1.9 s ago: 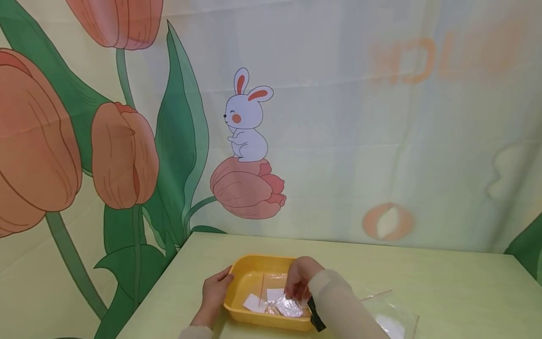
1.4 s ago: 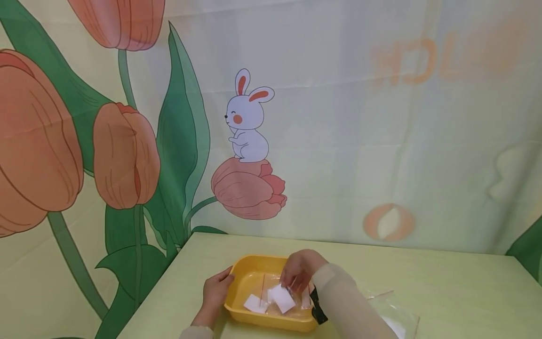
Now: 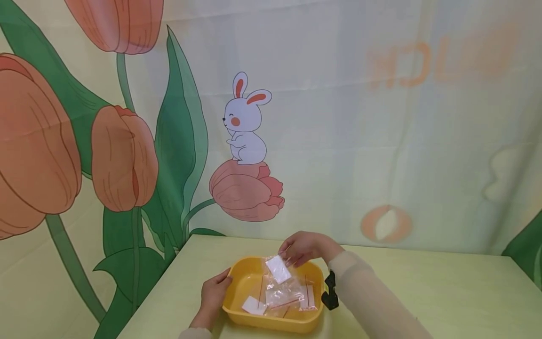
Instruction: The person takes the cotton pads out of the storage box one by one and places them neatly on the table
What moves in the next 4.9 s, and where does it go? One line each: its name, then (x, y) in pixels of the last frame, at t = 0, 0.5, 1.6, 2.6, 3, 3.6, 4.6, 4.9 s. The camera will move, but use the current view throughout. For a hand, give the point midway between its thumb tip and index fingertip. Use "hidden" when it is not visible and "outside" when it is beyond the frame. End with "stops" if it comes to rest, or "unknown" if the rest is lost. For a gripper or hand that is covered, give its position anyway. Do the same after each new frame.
cotton pad in clear zip bag: (281, 276) (291, 264) (345, 275) (373, 313) (372, 318) (373, 321) stops
right hand: (274, 248) (285, 236) (335, 247) (360, 281) (360, 289) (363, 292) (365, 286) (363, 270)

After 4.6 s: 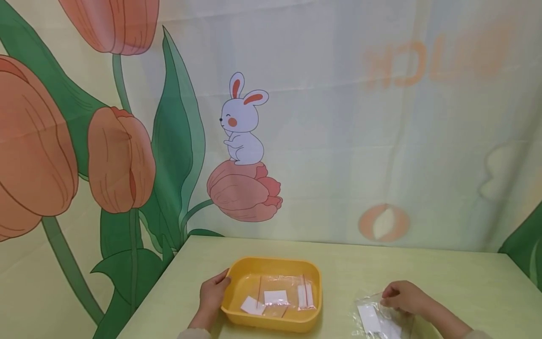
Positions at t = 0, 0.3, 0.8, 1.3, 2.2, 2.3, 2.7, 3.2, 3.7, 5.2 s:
right hand: (363, 284) (361, 269) (351, 249) (336, 247) (301, 246) (298, 247) (292, 250) (290, 258) (288, 262) (282, 259)

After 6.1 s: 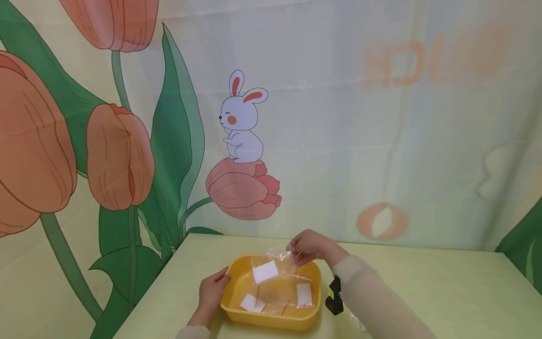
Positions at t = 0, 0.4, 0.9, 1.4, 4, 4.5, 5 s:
cotton pad in clear zip bag: (272, 268) (280, 256) (300, 250) (327, 265) hidden hidden (415, 327)
right hand: (281, 242) (292, 235) (310, 233) (334, 252) unknown

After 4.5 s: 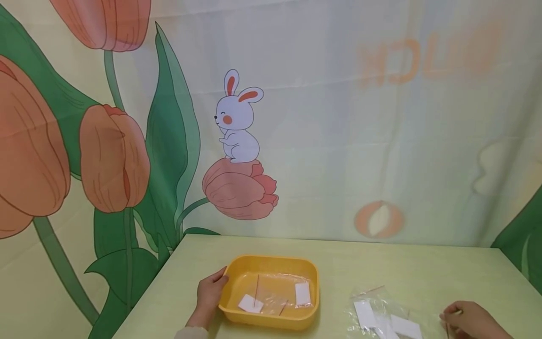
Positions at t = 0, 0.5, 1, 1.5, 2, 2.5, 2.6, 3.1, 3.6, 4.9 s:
cotton pad in clear zip bag: (292, 292) (292, 292) (292, 292) (292, 292) (292, 292) (292, 292) (292, 292) (292, 292) (292, 292) (284, 300)

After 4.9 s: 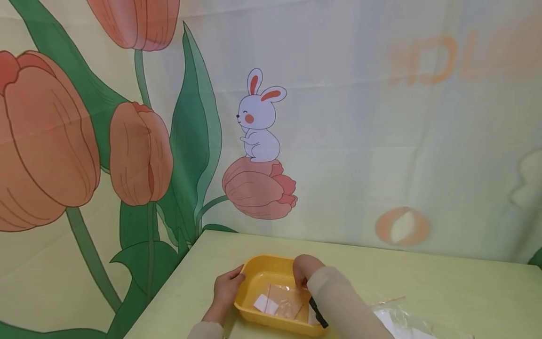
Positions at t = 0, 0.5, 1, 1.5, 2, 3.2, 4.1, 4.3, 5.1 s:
cotton pad in clear zip bag: (300, 305) (296, 305) (292, 298) (298, 284) (301, 273) (342, 285) (399, 305) (405, 307) (405, 310)
right hand: (294, 275) (289, 272) (281, 265) (286, 253) (291, 241) (336, 249) (386, 270) (393, 273) (399, 284)

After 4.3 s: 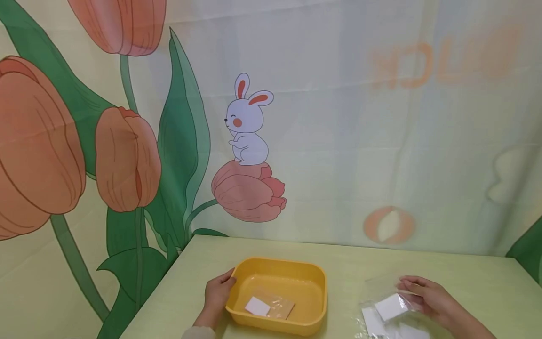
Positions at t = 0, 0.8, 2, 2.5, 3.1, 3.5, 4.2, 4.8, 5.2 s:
right hand: (380, 269) (386, 280) (390, 279) (373, 249) (328, 229) (303, 228) (268, 243) (266, 262) (265, 271)

